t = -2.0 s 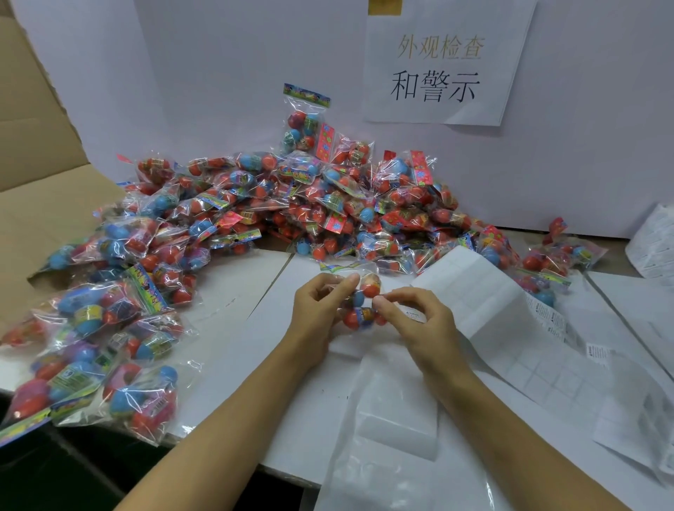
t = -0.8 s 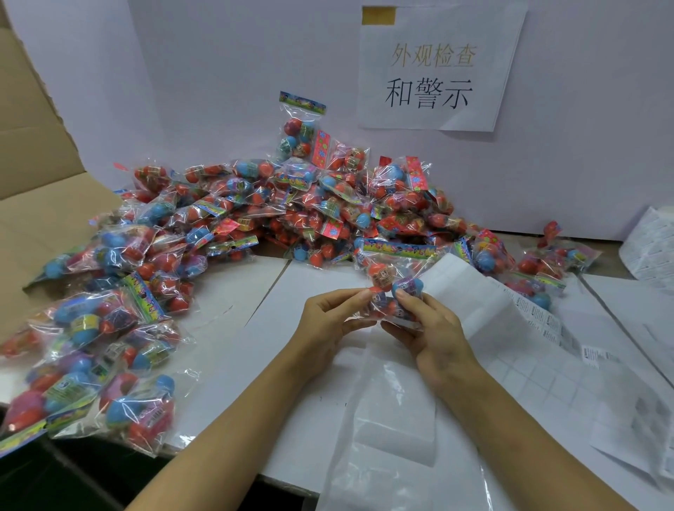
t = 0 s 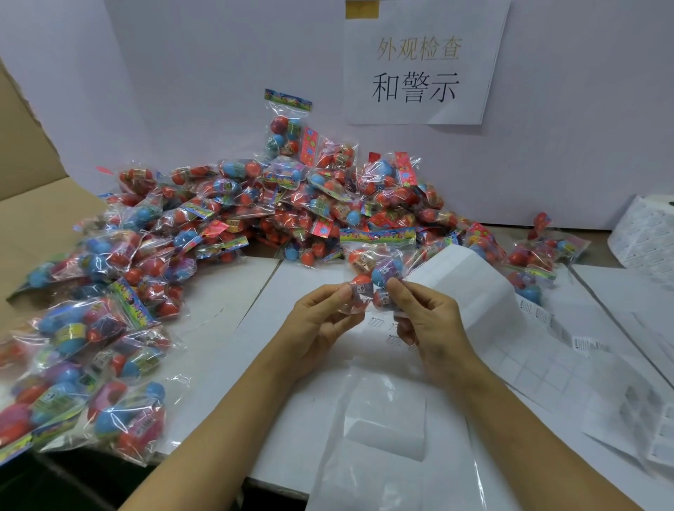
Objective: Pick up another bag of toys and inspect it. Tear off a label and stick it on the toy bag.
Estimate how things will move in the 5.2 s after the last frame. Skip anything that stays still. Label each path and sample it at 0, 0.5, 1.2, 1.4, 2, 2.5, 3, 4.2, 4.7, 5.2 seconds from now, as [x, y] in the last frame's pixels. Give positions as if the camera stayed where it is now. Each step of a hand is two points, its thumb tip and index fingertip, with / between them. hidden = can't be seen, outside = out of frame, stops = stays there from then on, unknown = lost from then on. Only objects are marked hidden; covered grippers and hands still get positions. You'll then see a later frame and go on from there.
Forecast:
clear bag of red and blue toy eggs: [376, 272] [372, 267] [364, 272] [328, 279] [305, 290] stops
long white strip of label backing paper: [388, 342] [388, 342] [388, 342] [385, 338] [398, 334] [378, 328] [381, 348] stops
small white warning label: hidden hidden hidden hidden hidden hidden [374, 315] [394, 294] [371, 310] [370, 309]
left hand: [350, 286]/[362, 287] [346, 283]/[360, 282] [340, 278]/[340, 278] [318, 276]/[303, 274] [388, 345]/[363, 332] [368, 319]/[370, 304] [374, 318]/[389, 320] [373, 302]/[360, 301] [366, 298]/[374, 312] [357, 302]/[362, 309]
right hand: [390, 280]/[379, 280] [392, 291]/[380, 285] [388, 314]/[371, 288] [403, 313]/[396, 284] [427, 306]/[425, 282] [389, 301]/[387, 293] [370, 314]/[371, 309] [397, 296]/[395, 300] [370, 316]/[368, 312] [374, 307]/[375, 310]

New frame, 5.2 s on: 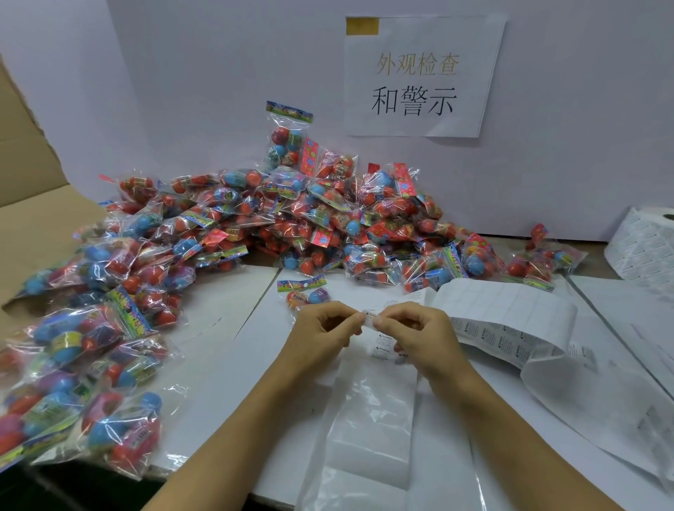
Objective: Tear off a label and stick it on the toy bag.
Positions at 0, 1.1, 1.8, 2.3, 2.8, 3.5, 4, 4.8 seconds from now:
clear bag of red and blue toy eggs: [304, 296] [382, 308] [372, 332] [382, 319] [352, 293] [354, 294] [353, 292] [349, 291]
small white warning label: [370, 319] [430, 270] [410, 277] [434, 272] [393, 292] [369, 317] stops
left hand: [357, 311]/[362, 319] [378, 315]/[351, 268] [361, 305]/[365, 315] [386, 336]/[385, 309] [359, 309]/[358, 291] [373, 316]/[363, 289] [372, 316]/[361, 288] [367, 313]/[358, 286]
right hand: [374, 316]/[375, 319] [394, 302]/[433, 274] [378, 310]/[409, 282] [397, 293]/[433, 275] [387, 301]/[389, 311] [374, 312]/[380, 317] [374, 305]/[377, 311] [378, 312]/[373, 306]

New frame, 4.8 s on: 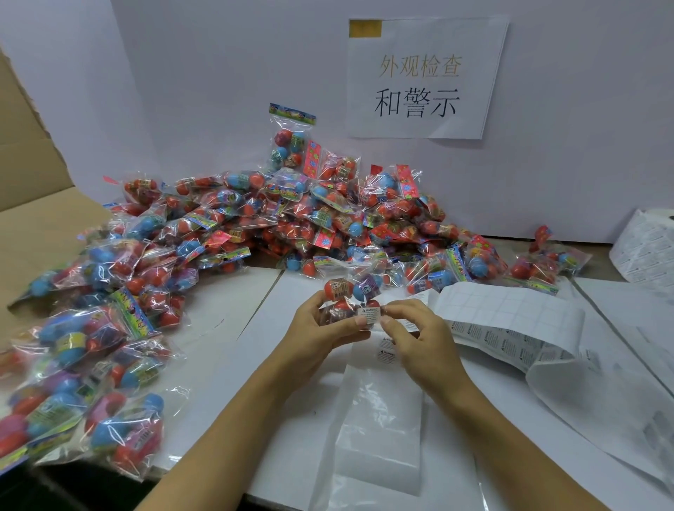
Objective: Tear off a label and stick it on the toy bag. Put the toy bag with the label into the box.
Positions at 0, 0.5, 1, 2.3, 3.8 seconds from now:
left hand: [369, 315]/[360, 287] [368, 314]/[362, 289] [369, 314]/[367, 292] [385, 345]/[390, 333] [346, 284]/[351, 287]
right hand: [380, 314]/[375, 308] [384, 308]/[376, 315] [380, 306]/[382, 295] outside [387, 314]/[380, 321]

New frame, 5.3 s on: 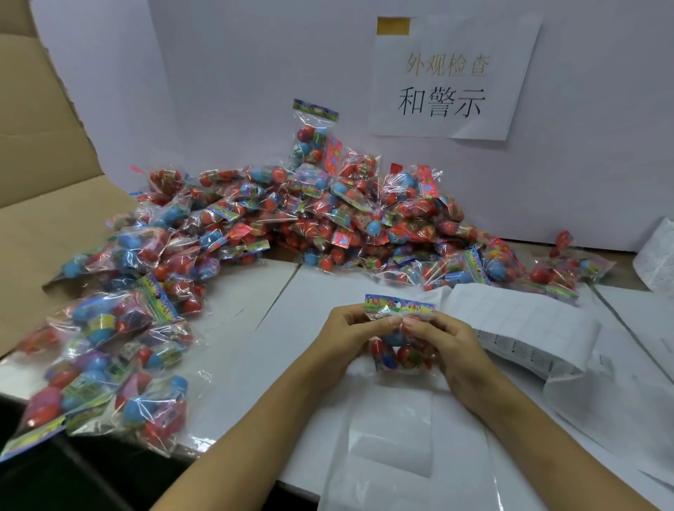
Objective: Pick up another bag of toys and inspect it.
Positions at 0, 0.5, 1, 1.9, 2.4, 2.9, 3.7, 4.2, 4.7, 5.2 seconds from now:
clear bag of red and blue toy eggs: [400, 336] [399, 334] [401, 335] [399, 331] [385, 313] [409, 300] [405, 296] [415, 292] stops
left hand: [401, 314]/[406, 309] [396, 308]/[406, 309] [388, 299]/[400, 312] [396, 311]/[403, 301] [380, 297]/[382, 293] [374, 289]/[382, 295] [388, 309]/[383, 295] [370, 293]/[370, 296] [384, 306]/[388, 312] [388, 306]/[393, 312]
right hand: [405, 320]/[394, 314] [407, 319]/[395, 315] [408, 321]/[397, 322] [412, 315]/[401, 315] [401, 326]/[410, 306] [403, 325]/[418, 298] [420, 304]/[405, 304] [426, 304]/[421, 302] [424, 305]/[414, 305] [428, 309]/[423, 302]

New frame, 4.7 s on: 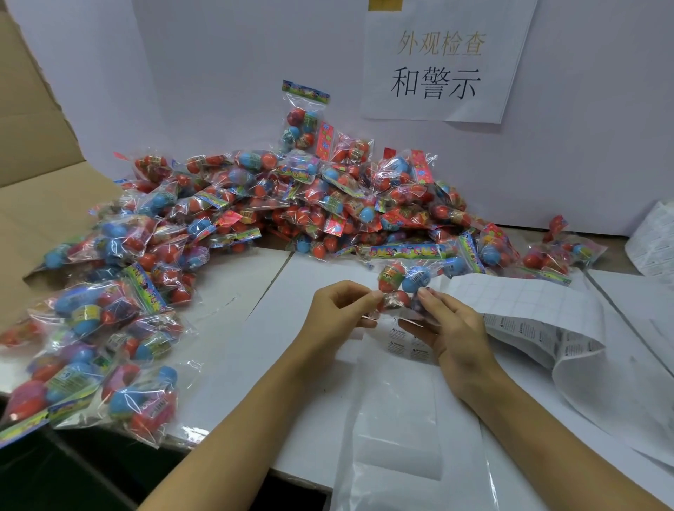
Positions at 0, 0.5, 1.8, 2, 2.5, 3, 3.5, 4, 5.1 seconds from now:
left hand: [377, 292]/[381, 299] [382, 292]/[387, 298] [393, 300]/[390, 298] [390, 303]/[381, 299] [394, 306]/[393, 300] [382, 284]/[396, 295] [371, 273]/[392, 291] [370, 271]/[393, 286] [390, 286]/[397, 300]
right hand: [418, 291]/[407, 291] [422, 295]/[417, 288] [411, 292]/[409, 289] [397, 297]/[400, 312] [400, 301]/[409, 322] [430, 282]/[413, 308] [445, 279]/[428, 312] [422, 284]/[420, 307] [419, 284]/[406, 320]

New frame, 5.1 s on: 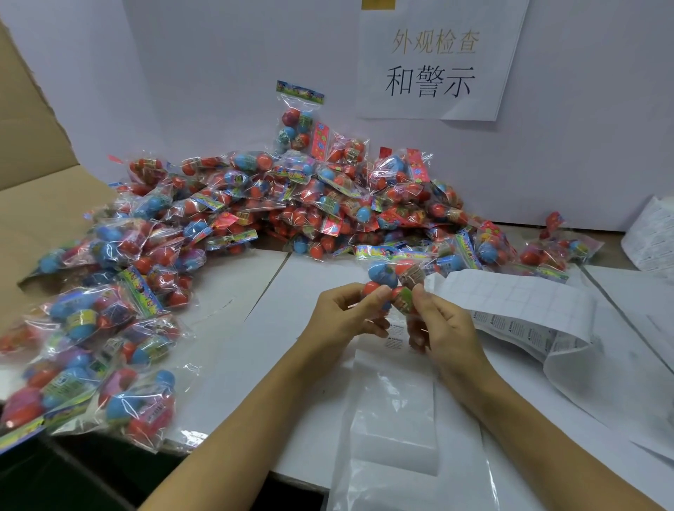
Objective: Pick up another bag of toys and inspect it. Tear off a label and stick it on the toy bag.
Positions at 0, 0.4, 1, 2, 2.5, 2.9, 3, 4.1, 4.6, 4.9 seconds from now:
clear bag of red and blue toy eggs: [394, 280] [397, 274] [397, 273] [334, 270] [289, 277] [302, 279] stops
small white warning label: hidden hidden hidden hidden hidden hidden hidden hidden [407, 296] [426, 284]
left hand: [388, 286]/[394, 300] [379, 277]/[399, 288] [384, 281]/[390, 284] [326, 268]/[326, 280] [327, 286]/[281, 256] [325, 277]/[302, 274] [350, 283]/[337, 297] [389, 320]/[395, 320] [382, 320]/[387, 309] [399, 310]/[393, 303]
right hand: [416, 284]/[404, 319] [427, 274]/[396, 300] [421, 285]/[414, 291] [449, 278]/[459, 282] [449, 281]/[455, 281] [448, 282]/[454, 282] [448, 282]/[454, 282] [390, 319]/[392, 309] [417, 297]/[416, 300] [419, 293]/[422, 296]

